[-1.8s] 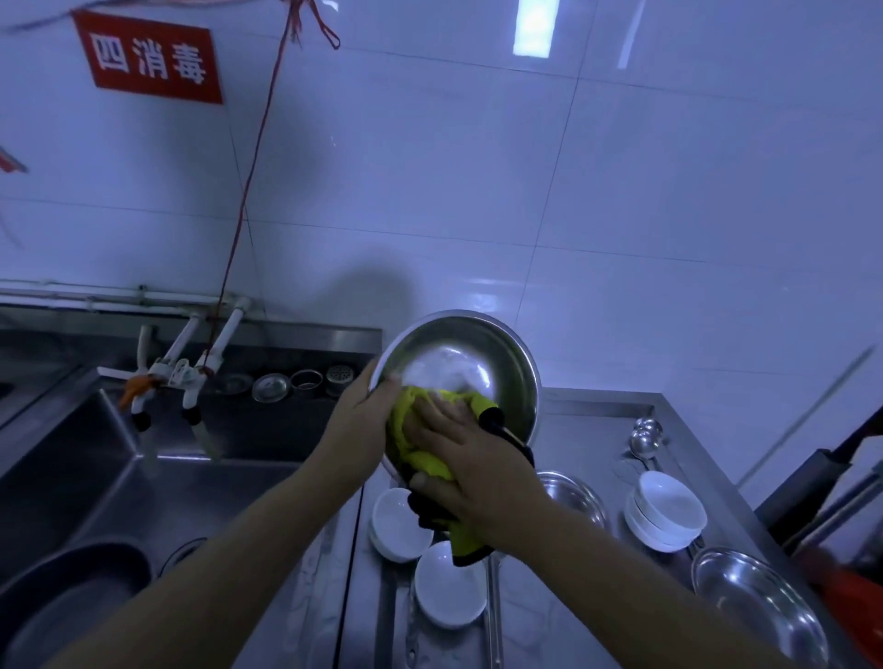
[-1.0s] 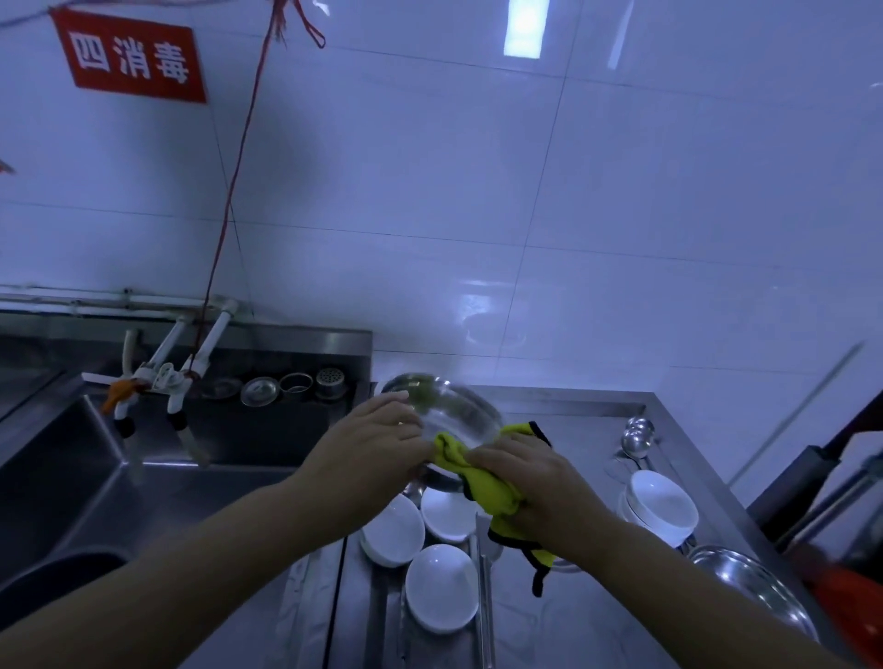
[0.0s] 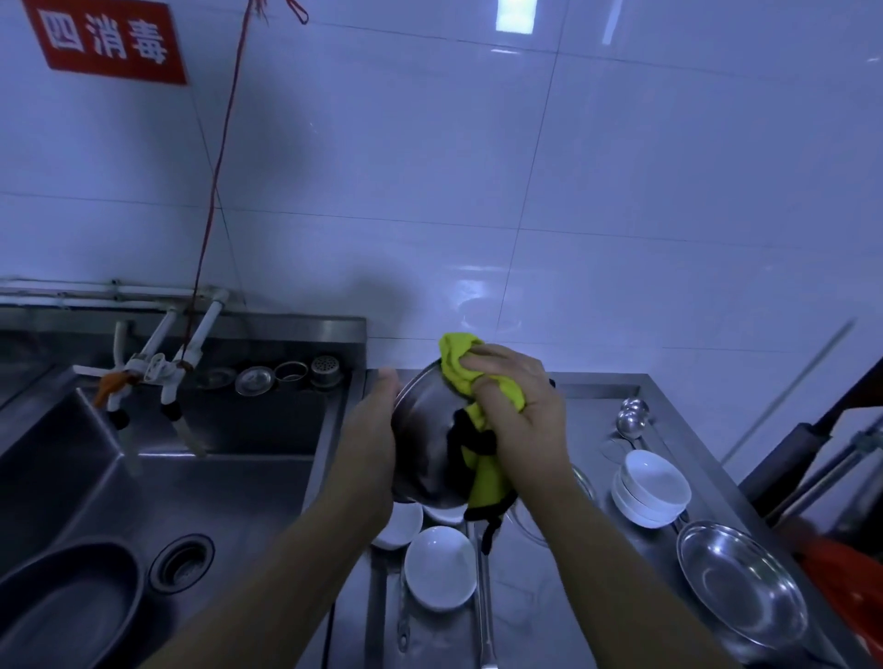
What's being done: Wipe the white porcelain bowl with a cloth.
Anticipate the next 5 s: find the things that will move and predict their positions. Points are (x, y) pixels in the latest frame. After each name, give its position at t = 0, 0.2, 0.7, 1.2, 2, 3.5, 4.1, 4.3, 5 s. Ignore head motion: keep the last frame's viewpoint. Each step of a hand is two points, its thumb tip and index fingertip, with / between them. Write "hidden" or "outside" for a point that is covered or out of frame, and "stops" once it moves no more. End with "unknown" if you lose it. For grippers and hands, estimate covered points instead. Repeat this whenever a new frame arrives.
stainless steel bowl: (444, 435) (449, 423) (449, 410) (442, 392) (451, 382) (426, 397) (442, 444) (426, 424) (412, 402)
yellow-green cloth with black trim: (480, 421) (507, 428) (512, 419) (482, 415) (526, 434) (470, 422) (476, 466) (457, 446) (518, 402)
left hand: (390, 362)/(431, 400) (400, 381)/(425, 385) (395, 395)/(434, 400) (395, 383)/(442, 388) (387, 392)/(426, 381) (370, 435)/(360, 387) (398, 453)/(400, 463) (390, 439)/(403, 437) (405, 412)/(401, 416)
right hand: (477, 379)/(459, 366) (510, 380)/(501, 358) (491, 387)/(500, 340) (454, 461)/(432, 428) (515, 440)/(493, 430) (451, 444)/(443, 440) (465, 534)/(440, 495) (433, 469)/(428, 451) (513, 388)/(509, 380)

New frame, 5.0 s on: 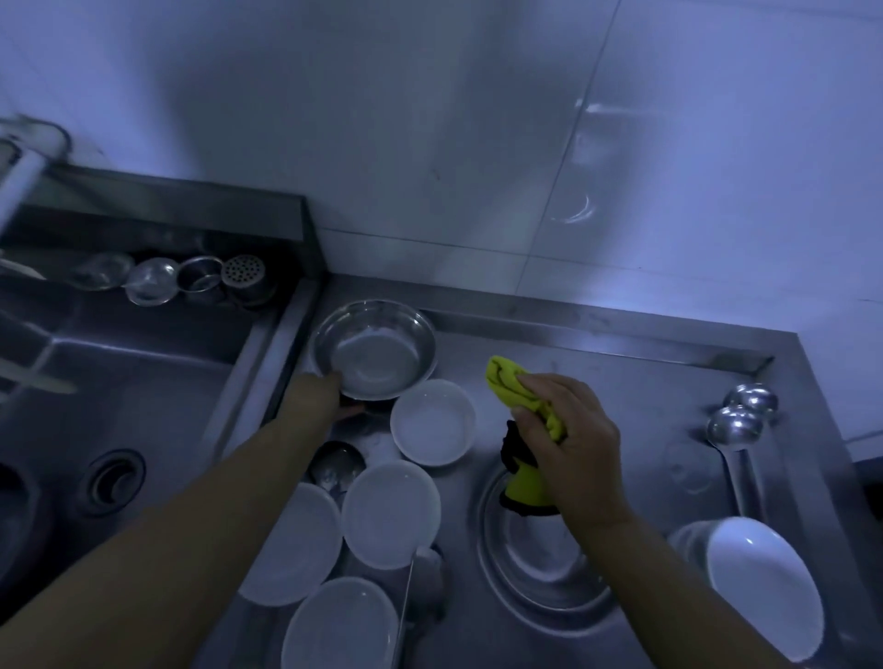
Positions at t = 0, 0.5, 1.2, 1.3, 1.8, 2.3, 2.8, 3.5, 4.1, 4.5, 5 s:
yellow-green cloth with black trim: (526, 435) (537, 430) (561, 499) (549, 522) outside outside hidden hidden hidden hidden hidden
white porcelain bowl: (433, 422) (437, 418) (461, 452) (447, 463) outside hidden hidden hidden hidden hidden hidden
left hand: (345, 379)/(345, 378) (407, 408)/(401, 400) (422, 447)/(427, 443) (404, 470)/(420, 451) outside outside unknown
right hand: (521, 405)/(521, 378) (533, 403)/(535, 378) (558, 464)/(559, 430) (542, 483)/(546, 448) outside outside unknown

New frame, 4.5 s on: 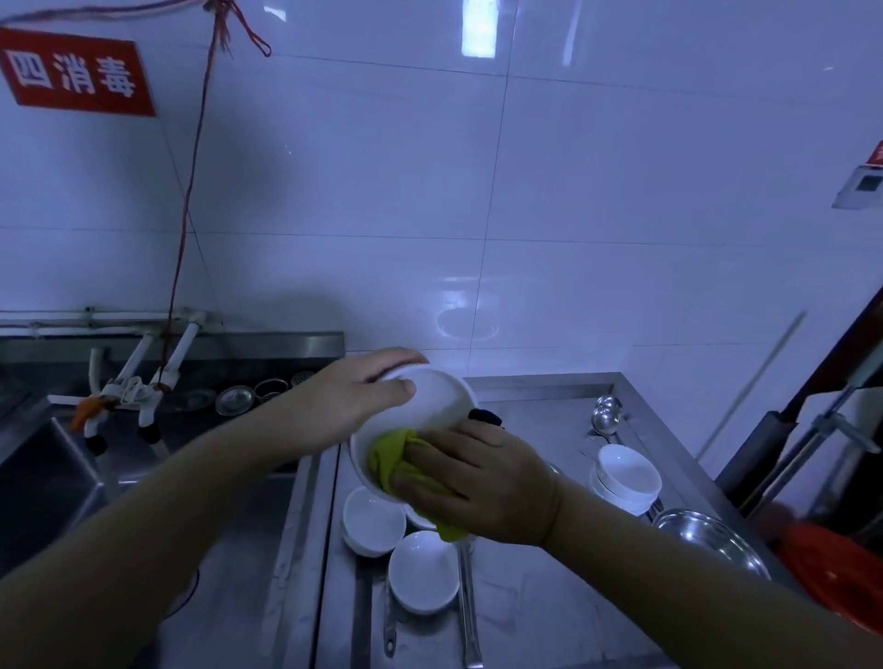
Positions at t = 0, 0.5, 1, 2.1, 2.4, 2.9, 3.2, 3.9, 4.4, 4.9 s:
yellow-green cloth with black trim: (414, 466) (411, 467) (447, 458) (435, 450) (417, 461) (426, 379) (404, 441) (454, 457) (443, 412) (477, 431)
white porcelain bowl: (414, 428) (435, 401) (447, 399) (430, 413) (430, 387) (422, 400) (407, 396) (402, 412) (414, 404) (433, 398)
left hand: (415, 374)/(441, 361) (413, 367)/(428, 348) (427, 387)/(435, 354) (427, 378)/(439, 363) (398, 364)/(407, 328) (405, 367)/(416, 338) (388, 357)/(407, 341) (357, 427)/(367, 430) (408, 398)/(420, 394) (400, 405)/(425, 387)
right hand: (412, 464)/(402, 454) (398, 460)/(383, 421) (430, 443)/(417, 424) (434, 441)/(423, 434) (379, 478)/(389, 418) (429, 398)/(410, 370) (385, 469)/(379, 435) (424, 458)/(401, 418) (439, 376)/(431, 336) (486, 363)/(460, 334)

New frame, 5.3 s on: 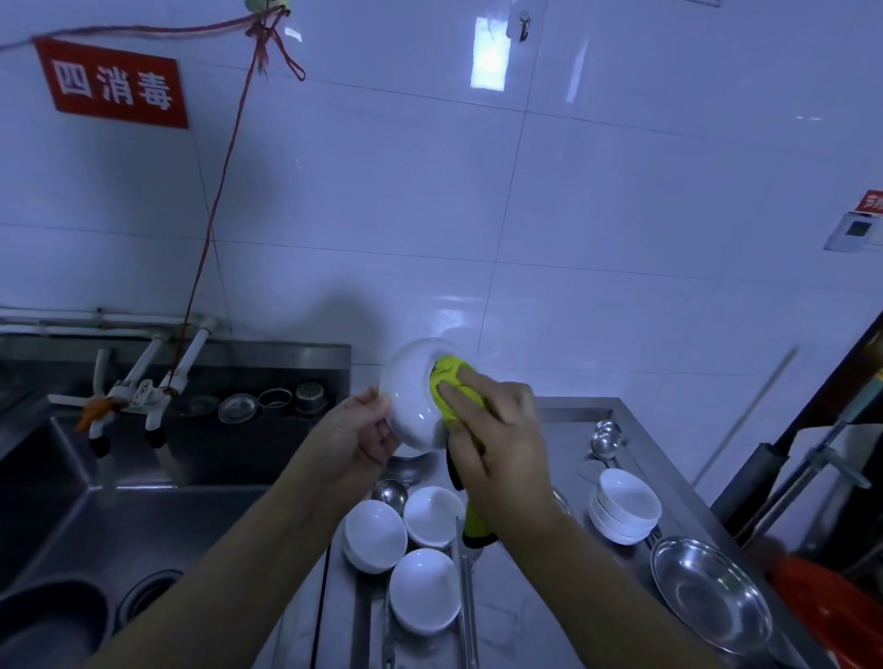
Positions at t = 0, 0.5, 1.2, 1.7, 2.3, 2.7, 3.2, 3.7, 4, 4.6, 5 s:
yellow-green cloth with black trim: (459, 421) (453, 424) (484, 420) (490, 453) (605, 504) (754, 549) (751, 540) (711, 514) (632, 499) (559, 525) (527, 552)
white porcelain bowl: (426, 395) (417, 403) (439, 385) (448, 407) (551, 482) (626, 462) (631, 485) stops
white porcelain bowl: (425, 590) (425, 590) (425, 590) (425, 590) (425, 590) (425, 590) (425, 590) (425, 590) (425, 590) (426, 596) (420, 571)
left hand: (402, 399)/(405, 379) (396, 400)/(403, 383) (402, 385)/(417, 381) (422, 417)/(437, 408) (549, 480)/(561, 473) (638, 468)/(642, 461) (613, 521)/(634, 516) (607, 510)/(612, 488) (463, 561)/(450, 552) (428, 619)/(426, 618) (427, 595)/(402, 565)
right hand: (460, 414)/(440, 386) (462, 406)/(433, 385) (506, 393)/(486, 353) (514, 414)/(497, 372) (598, 439)/(571, 427) (749, 495)/(737, 473) (745, 498)/(735, 477) (704, 465)/(683, 453) (618, 452)/(599, 442) (542, 479)/(527, 462) (510, 495)/(499, 475)

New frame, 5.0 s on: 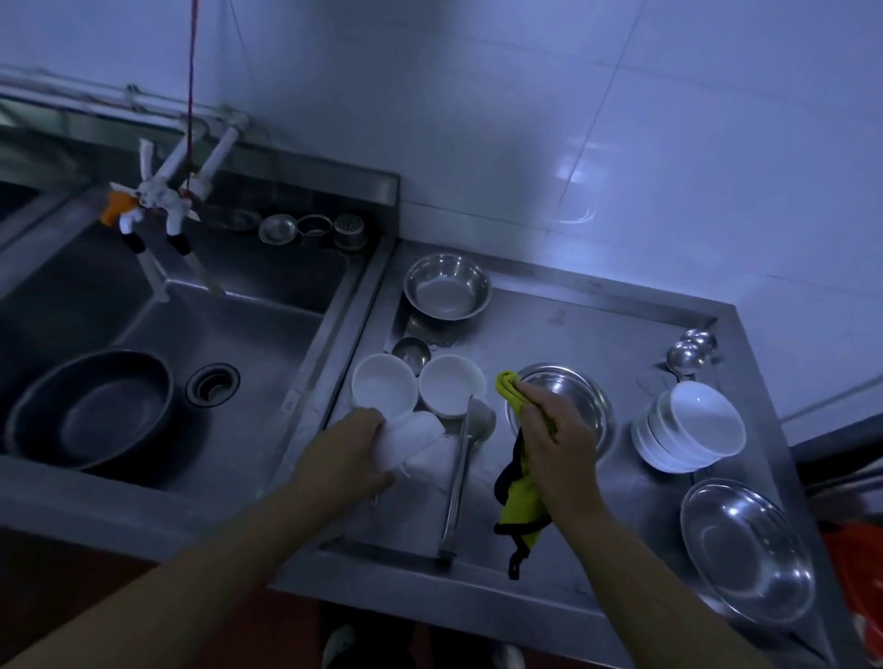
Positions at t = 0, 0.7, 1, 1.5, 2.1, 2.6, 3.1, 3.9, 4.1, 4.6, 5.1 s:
yellow-green cloth with black trim: (519, 472) (436, 426) (374, 352) (381, 395) (389, 392) (409, 380) (378, 300) (440, 350) (421, 324) (439, 369) (466, 364)
white porcelain bowl: (408, 443) (383, 372) (365, 335) (393, 349) (407, 287) (383, 276) (397, 254) (409, 304) (462, 228) (430, 281) (435, 307)
left hand: (400, 472)/(382, 436) (341, 381)/(330, 371) (281, 313)/(310, 310) (346, 288)/(392, 260) (356, 305)/(379, 228) (346, 278)/(348, 228) (332, 197)/(359, 189) (383, 256)/(432, 224) (397, 218)/(404, 188) (400, 188)/(443, 217) (408, 257)/(478, 241)
right hand: (521, 402)/(512, 377) (443, 403)/(448, 384) (335, 391)/(357, 358) (377, 408)/(368, 391) (382, 405)/(435, 253) (403, 344)/(449, 357) (318, 374)/(368, 335) (414, 346)/(395, 327) (394, 301)/(392, 257) (397, 347)/(367, 308) (435, 361)/(406, 335)

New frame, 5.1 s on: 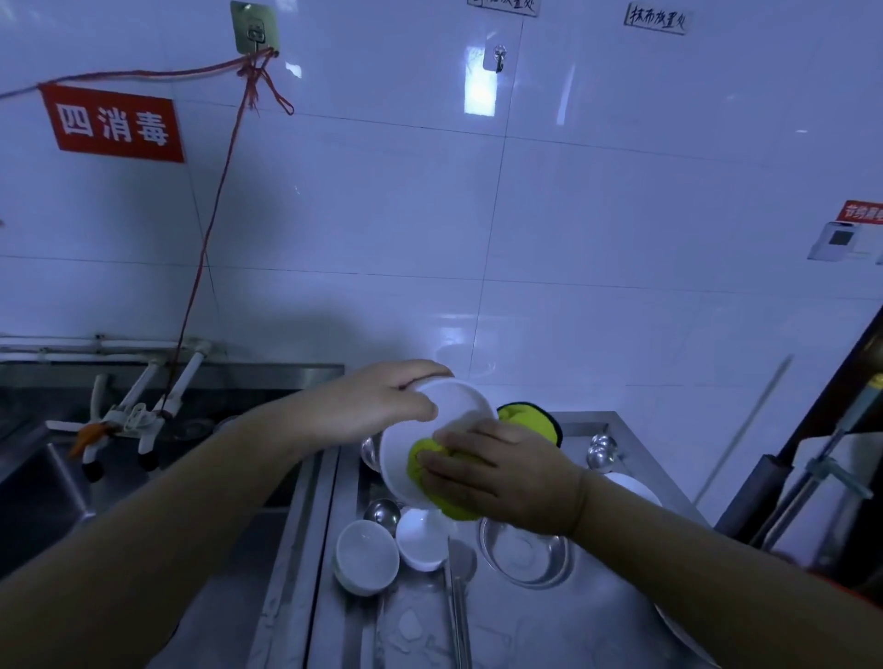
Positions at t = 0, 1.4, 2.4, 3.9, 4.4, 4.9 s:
yellow-green cloth with black trim: (466, 466) (458, 460) (465, 468) (466, 429) (439, 398) (429, 407)
white porcelain bowl: (436, 439) (430, 412) (412, 447) (405, 414) (398, 409) (401, 396)
left hand: (437, 406)/(463, 393) (410, 409)/(414, 373) (385, 485)/(399, 480) (380, 418)/(384, 397) (374, 409)/(383, 397) (374, 401)/(394, 390)
right hand: (447, 471)/(427, 457) (436, 453)/(419, 435) (459, 450)/(440, 417) (456, 413)/(442, 402) (429, 388)/(425, 355) (440, 417)/(423, 381)

